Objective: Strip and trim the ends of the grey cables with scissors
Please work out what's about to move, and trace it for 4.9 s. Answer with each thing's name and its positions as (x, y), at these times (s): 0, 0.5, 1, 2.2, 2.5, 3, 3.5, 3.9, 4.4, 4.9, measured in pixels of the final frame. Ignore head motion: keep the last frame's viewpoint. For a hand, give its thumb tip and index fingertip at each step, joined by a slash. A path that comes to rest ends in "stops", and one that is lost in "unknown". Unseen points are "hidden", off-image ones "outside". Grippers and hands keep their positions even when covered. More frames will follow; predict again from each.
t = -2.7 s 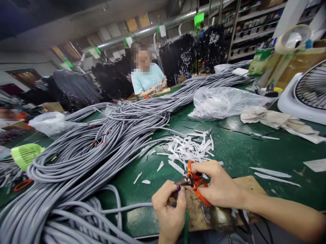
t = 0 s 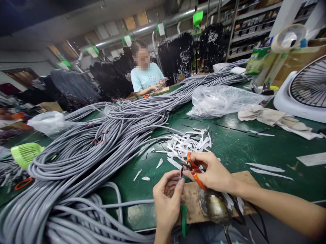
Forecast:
left hand: (182, 179)/(181, 174) (184, 180)/(181, 174) (183, 182)/(183, 180) (181, 178)/(185, 174) (180, 178)/(184, 172) (180, 180)/(184, 180) (180, 180)/(181, 174) (181, 180)/(183, 174) (183, 179)/(185, 178) (181, 177)/(180, 176)
right hand: (187, 173)/(192, 172) (189, 173)/(195, 173) (190, 174)/(196, 174) (194, 173)/(194, 174) (194, 174)/(194, 174) (191, 172)/(194, 172) (194, 177)/(195, 176) (194, 176)/(195, 176) (194, 177)/(197, 176) (190, 175)/(195, 175)

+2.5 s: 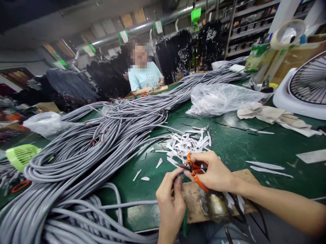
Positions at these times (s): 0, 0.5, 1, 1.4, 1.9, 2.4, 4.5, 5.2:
orange-handled scissors: (193, 169) (192, 168) (192, 171) (192, 172) (192, 172) (194, 169) (193, 163) (194, 164)
grey cable: (142, 203) (141, 202) (141, 202) (141, 203) (142, 202) (142, 202) (170, 195) (141, 199)
left hand: (180, 178)/(184, 172) (179, 180)/(184, 180) (180, 180)/(181, 174) (181, 180)/(183, 174) (182, 179)/(184, 178) (181, 177)/(180, 176) (147, 200)/(135, 174) (182, 175)/(175, 160)
right hand: (194, 174)/(194, 174) (191, 172)/(194, 172) (194, 176)/(195, 175) (194, 176)/(195, 176) (194, 177)/(197, 176) (190, 175)/(195, 175) (192, 168)/(198, 169) (193, 167)/(196, 168)

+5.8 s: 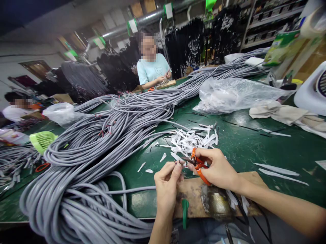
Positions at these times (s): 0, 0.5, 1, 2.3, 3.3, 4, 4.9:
orange-handled scissors: (197, 163) (198, 163) (196, 165) (196, 173) (197, 166) (215, 152) (214, 149)
grey cable: (143, 188) (143, 189) (143, 190) (134, 193) hidden hidden hidden
grey cable: hidden hidden hidden hidden hidden (146, 157) (140, 179)
left hand: (180, 164)/(186, 168) (182, 167)/(185, 169) (180, 169)/(179, 170) (173, 166)/(170, 162) unknown
right hand: (196, 168)/(198, 168) (191, 166)/(196, 167) (196, 168)/(198, 169) (195, 171)/(202, 178) (195, 161)/(199, 164) (215, 150)/(212, 148) (185, 151)/(186, 151)

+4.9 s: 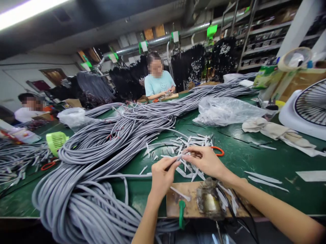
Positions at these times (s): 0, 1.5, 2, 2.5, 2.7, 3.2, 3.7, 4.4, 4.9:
grey cable: (145, 176) (147, 178) (147, 183) (143, 176) (143, 176) (143, 180) (145, 179) stops
left hand: (179, 162)/(181, 160) (173, 167)/(174, 158) (177, 167)/(178, 162) (173, 166)/(174, 161) (175, 168)/(176, 162) (171, 165)/(174, 163) (172, 168)/(177, 165) (176, 166)/(180, 164) (172, 166)/(175, 177)
right hand: (184, 155)/(185, 155) (180, 163)/(186, 172) (176, 175)/(183, 184) (181, 163)/(184, 171) (181, 163)/(186, 172) (182, 163)/(185, 172) (179, 164)/(184, 173) (181, 163)/(178, 165) (182, 159)/(179, 158)

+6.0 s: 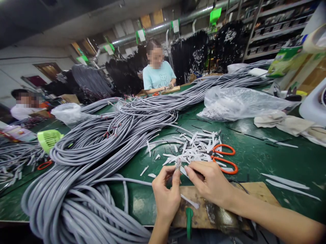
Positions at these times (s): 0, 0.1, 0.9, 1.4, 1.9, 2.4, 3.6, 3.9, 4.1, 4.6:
grey cable: (144, 183) (144, 183) (145, 186) (146, 185) (147, 187) (151, 188) (147, 186) stops
left hand: (178, 171)/(180, 171) (179, 171)/(180, 172) (177, 172)/(181, 178) (179, 172)/(182, 174) (183, 172)/(187, 172) (188, 175)/(191, 184) (188, 176)/(191, 177) (183, 172)/(187, 178) (182, 173)/(185, 177) (183, 178)/(185, 178)
right hand: (187, 168)/(194, 181) (187, 168)/(194, 181) (191, 158)/(201, 171) (187, 167)/(199, 178) (188, 168)/(198, 181) (187, 171)/(193, 182) (188, 168)/(189, 170) stops

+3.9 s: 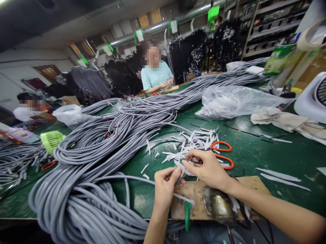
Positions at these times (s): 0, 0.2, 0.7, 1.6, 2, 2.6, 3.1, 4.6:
left hand: (181, 168)/(185, 173) (180, 168)/(183, 172) (181, 173)/(183, 173) (181, 165)/(176, 175) (180, 173)/(173, 169) (180, 174)/(187, 172) (175, 172)/(181, 169) (182, 173)/(187, 181)
right hand: (185, 162)/(186, 165) (185, 160)/(186, 163) (185, 162)/(187, 165) (186, 178)/(182, 183) (186, 162)/(189, 168) (184, 167)/(194, 176) (183, 160)/(192, 169) (186, 165)/(181, 163)

